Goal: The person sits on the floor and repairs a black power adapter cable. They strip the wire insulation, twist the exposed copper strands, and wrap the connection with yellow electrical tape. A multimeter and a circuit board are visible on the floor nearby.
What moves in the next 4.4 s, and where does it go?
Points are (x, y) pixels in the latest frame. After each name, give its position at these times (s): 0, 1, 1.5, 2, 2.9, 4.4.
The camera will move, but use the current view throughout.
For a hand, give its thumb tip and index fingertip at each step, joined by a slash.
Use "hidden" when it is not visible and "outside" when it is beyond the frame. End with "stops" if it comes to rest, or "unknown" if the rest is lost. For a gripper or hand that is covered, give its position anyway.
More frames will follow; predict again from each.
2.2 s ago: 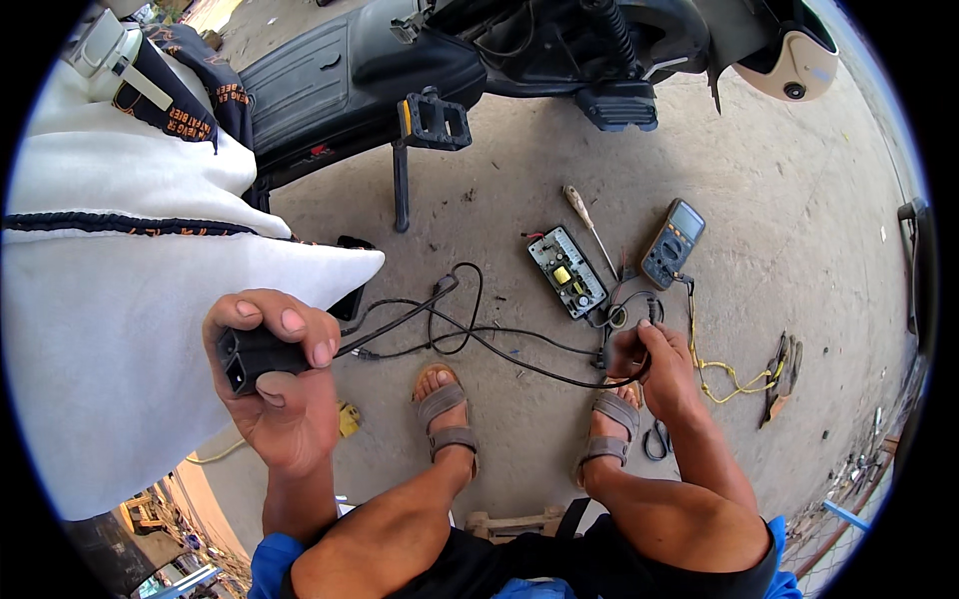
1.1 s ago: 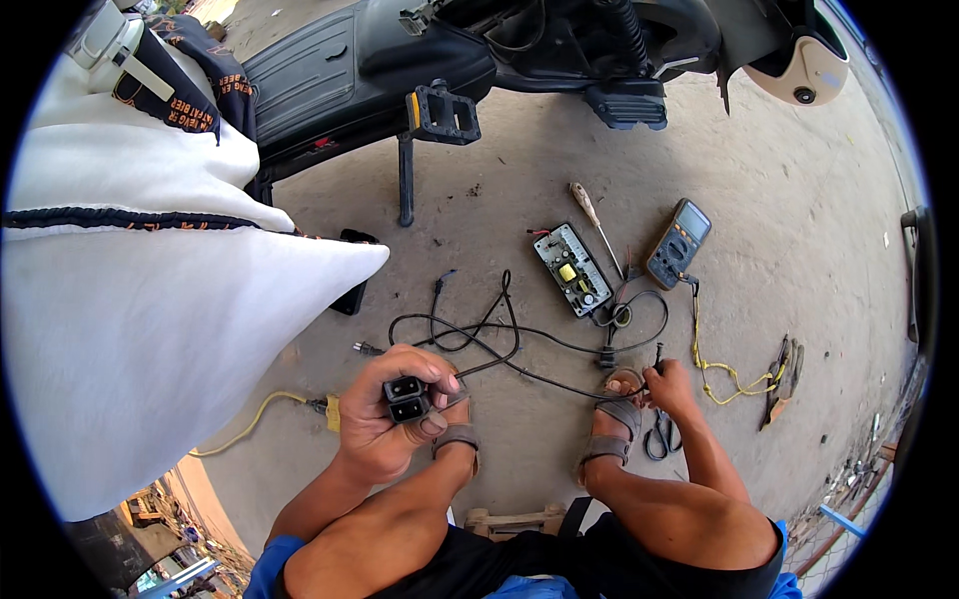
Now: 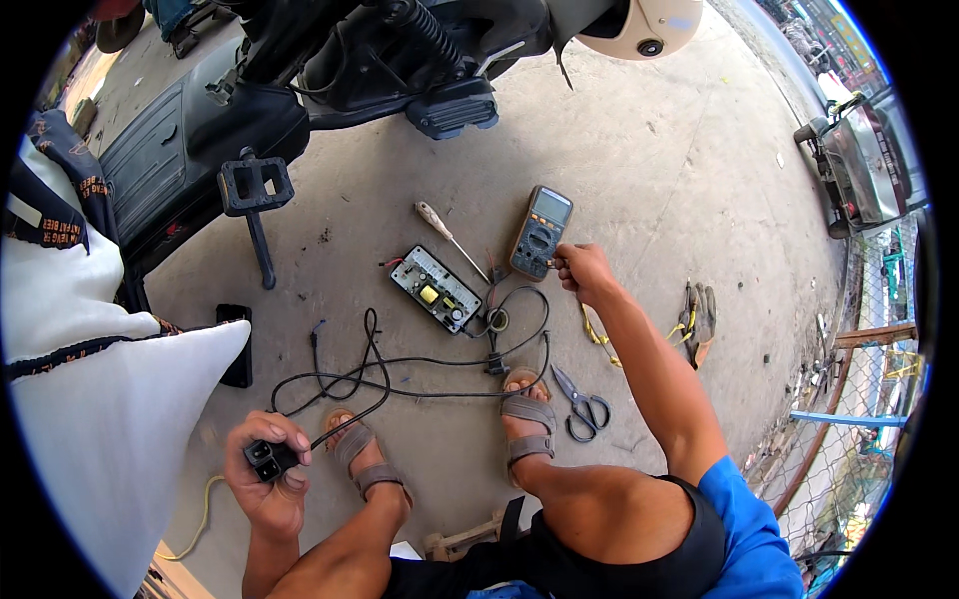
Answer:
black power cable with socket connector: (271, 458) (260, 432) (255, 420) (257, 418) (261, 415) (265, 405)
right hand: (556, 247)/(555, 257) (538, 235)/(536, 237) (537, 240)/(540, 243) (536, 242)/(549, 252) (568, 252)/(570, 240) (531, 253)/(533, 218)

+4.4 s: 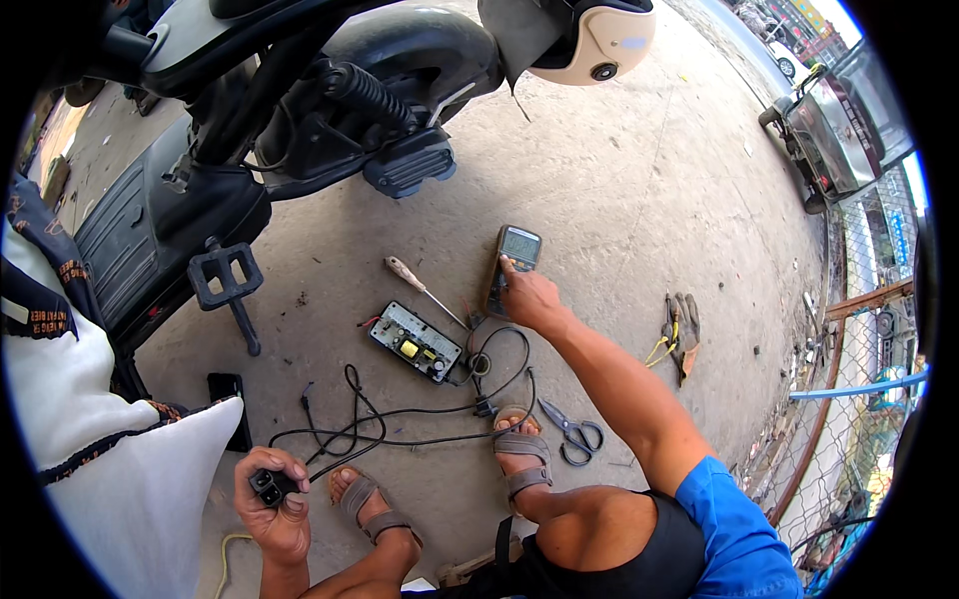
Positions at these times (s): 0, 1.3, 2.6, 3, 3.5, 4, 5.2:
black power cable with socket connector: (271, 485) (280, 469) (304, 471) (325, 486) (326, 512) (335, 500) (370, 501)
black multimeter probe: (667, 310) (666, 314) (650, 276) (501, 382) (376, 487) (366, 504) (378, 500)
orange multimeter probe with yellow lead: (679, 314) (679, 317) (659, 289) (501, 416) (344, 537) (321, 544) (313, 529)
left hand: (303, 499)/(275, 463) (308, 474)/(278, 442) (343, 479)/(311, 449) (363, 494)/(336, 464) (361, 522)/(339, 496) (368, 512)/(343, 477) (395, 509)/(386, 477)
right hand: (507, 291)/(505, 256) (673, 329)/(675, 325) (649, 290)/(648, 289) (530, 394)/(524, 382) (419, 500)/(419, 479) (408, 513)/(409, 496) (415, 499)/(430, 489)

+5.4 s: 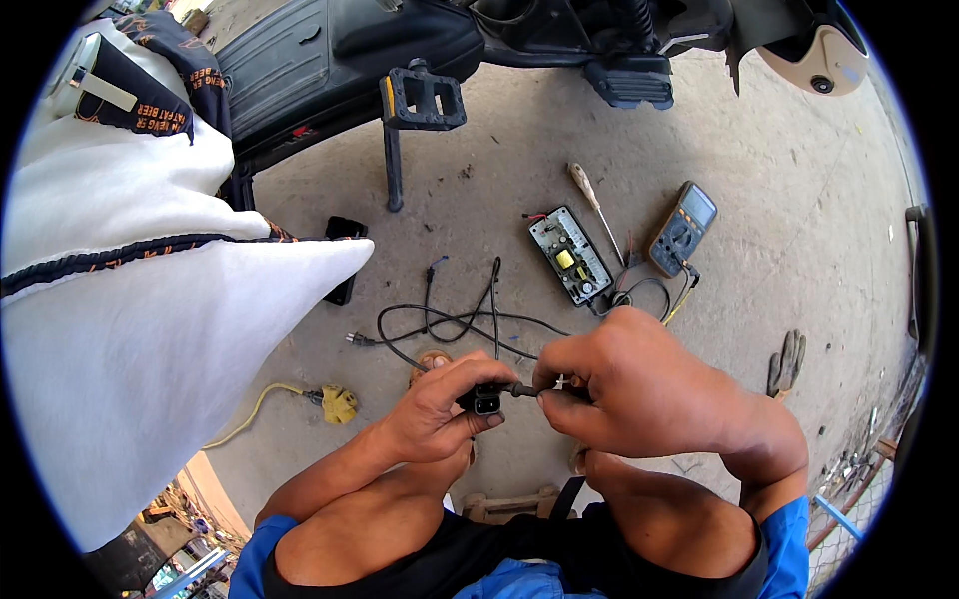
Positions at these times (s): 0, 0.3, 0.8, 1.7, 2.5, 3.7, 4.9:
black power cable with socket connector: (484, 400) (481, 398) (479, 407) (448, 400) (444, 393) (445, 389) (428, 401)
black multimeter probe: (526, 391) (524, 378) (524, 377) (512, 350) (485, 346) (501, 333) (490, 350)
orange multimeter probe with yellow lead: (572, 388) (567, 358) (564, 346) (531, 260) (535, 287) (531, 254) (486, 259)
left hand: (501, 420)/(516, 377) (501, 425)/(508, 378) (494, 432)/(516, 401) (468, 428)/(485, 386) (465, 422)/(480, 379) (468, 421)/(483, 376) (447, 426)/(465, 390)
right hand: (558, 398)/(561, 388) (561, 377)/(575, 371) (555, 370)/(574, 363) (506, 263)/(515, 276) (516, 329)/(529, 326) (501, 280)/(501, 291) (471, 267)/(476, 265)

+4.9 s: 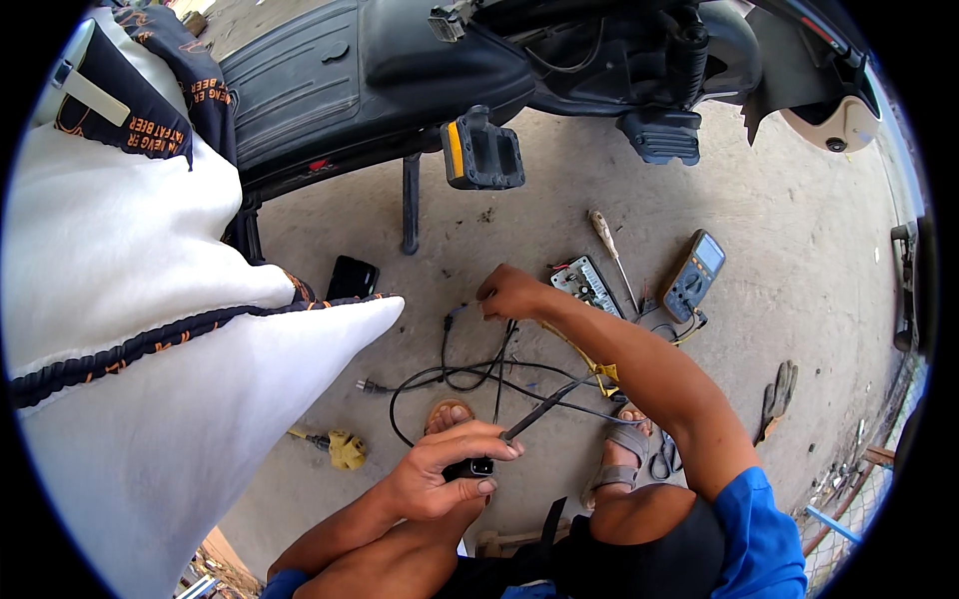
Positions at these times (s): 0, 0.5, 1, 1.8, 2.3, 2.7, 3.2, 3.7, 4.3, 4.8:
black multimeter probe: (535, 415) (529, 411) (523, 411) (529, 413) (529, 412) (522, 410) (514, 409) (524, 413) (518, 408) (527, 412)
orange multimeter probe with yellow lead: (502, 304) (492, 303) (486, 302) (485, 298) (478, 298) (476, 295) (469, 296) (476, 299) (475, 295) (492, 299)
right hand: (487, 313)/(491, 310) (483, 313)/(476, 305) (481, 311)/(479, 306) (473, 300)/(472, 297) (475, 303)/(477, 302) (473, 302)/(469, 301) (464, 301)/(468, 302) (463, 302)/(469, 304) (462, 301)/(467, 305) (477, 296)/(483, 306)

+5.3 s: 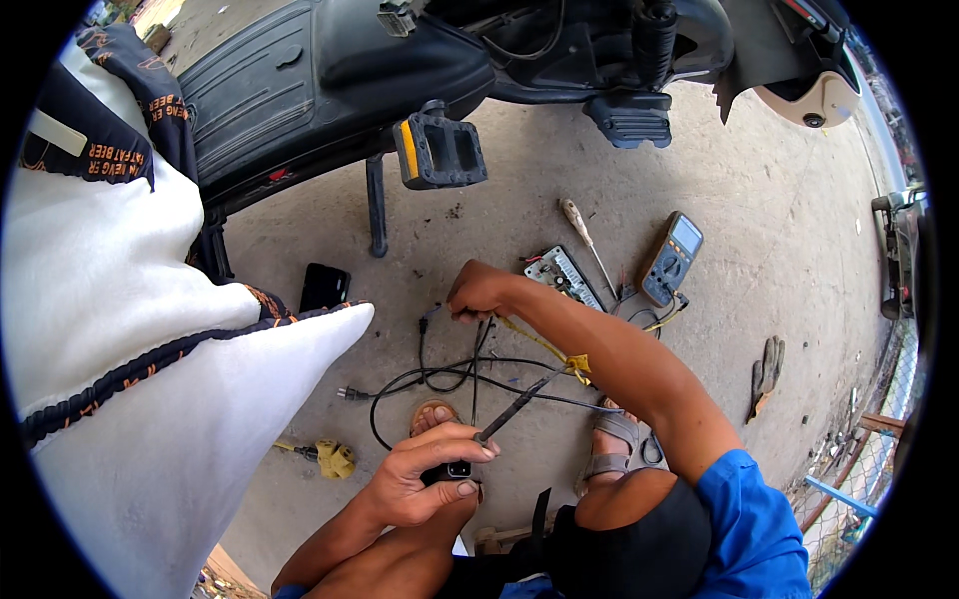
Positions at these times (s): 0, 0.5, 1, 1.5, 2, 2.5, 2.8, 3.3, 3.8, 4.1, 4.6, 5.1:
black power cable with socket connector: (453, 470) (446, 469) (451, 465) (452, 460) (465, 452) (466, 451) (466, 446) (468, 447) (471, 454) (472, 451) (477, 455) (475, 459)
black multimeter probe: (509, 412) (497, 408) (502, 405) (507, 396) (511, 389) (513, 388) (514, 384) (510, 396) (495, 402) (488, 393) (502, 404) (508, 414)
orange multimeter probe with yellow lead: (468, 305) (461, 303) (465, 304) (509, 282) (566, 321) (563, 326) (574, 318) (565, 335) (540, 341) (545, 322) (503, 290) (481, 292)
left hand: (476, 490)/(489, 458) (472, 489)/(477, 455) (479, 487)/(484, 452) (477, 484)/(485, 447) (489, 475)/(496, 435) (492, 475)/(498, 433) (489, 477)/(486, 414) (489, 479)/(478, 394) (489, 486)/(482, 413) (489, 484)/(481, 412) (492, 488)/(489, 416) (488, 494)/(488, 428)
right hand: (452, 310)/(457, 315) (450, 310)/(452, 315) (453, 309)/(456, 314) (490, 273)/(477, 284) (566, 378)/(551, 346) (547, 361)/(540, 353) (552, 355)/(547, 348) (545, 374)/(545, 367) (524, 380)/(529, 371) (522, 359)/(505, 334) (482, 285)/(484, 298) (466, 296)/(473, 302)

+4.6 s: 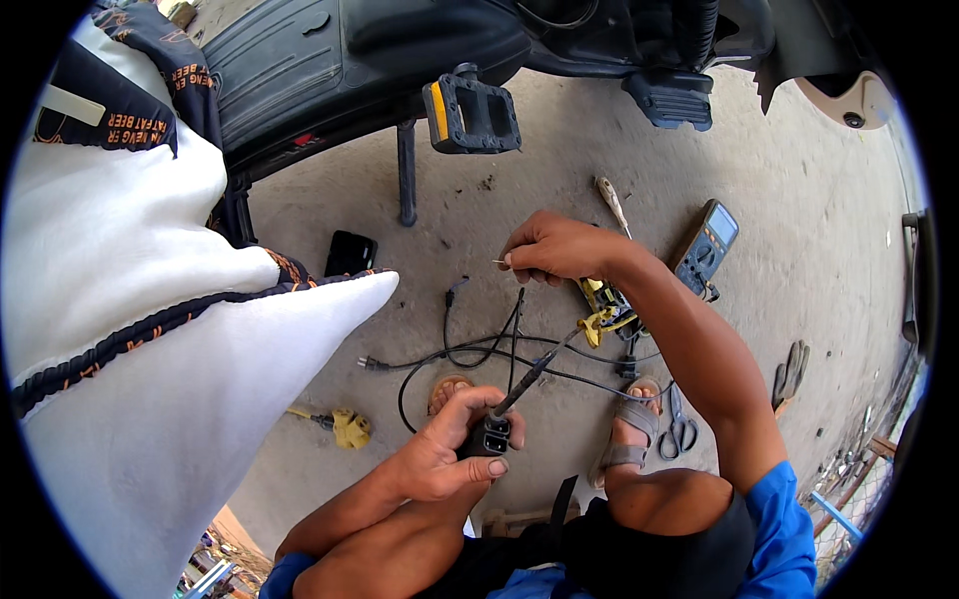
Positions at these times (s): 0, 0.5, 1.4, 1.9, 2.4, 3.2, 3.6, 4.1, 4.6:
black power cable with socket connector: (493, 436) (490, 439) (476, 439) (476, 437) (484, 437) (472, 437) (474, 436) (473, 433) (481, 432)
black multimeter probe: (523, 385) (528, 395) (503, 390) (506, 386) (519, 391) (504, 385) stops
orange multimeter probe with yellow lead: (532, 267) (509, 268) (481, 269) (482, 270) (492, 263) (473, 265) (471, 266) (478, 249) (557, 232)
left hand: (505, 471)/(508, 396) (500, 477)/(506, 409) (487, 473)/(486, 411) (490, 474)/(488, 409) (493, 472)/(498, 408) (490, 472)/(482, 409) stops
right hand: (510, 259)/(512, 273) (494, 271)/(500, 277) (478, 279)/(483, 274) (480, 285)/(481, 276) (479, 265)/(492, 271) (472, 278)/(471, 276) (468, 276)/(469, 276) (460, 242)/(455, 250) (537, 227)/(534, 238)

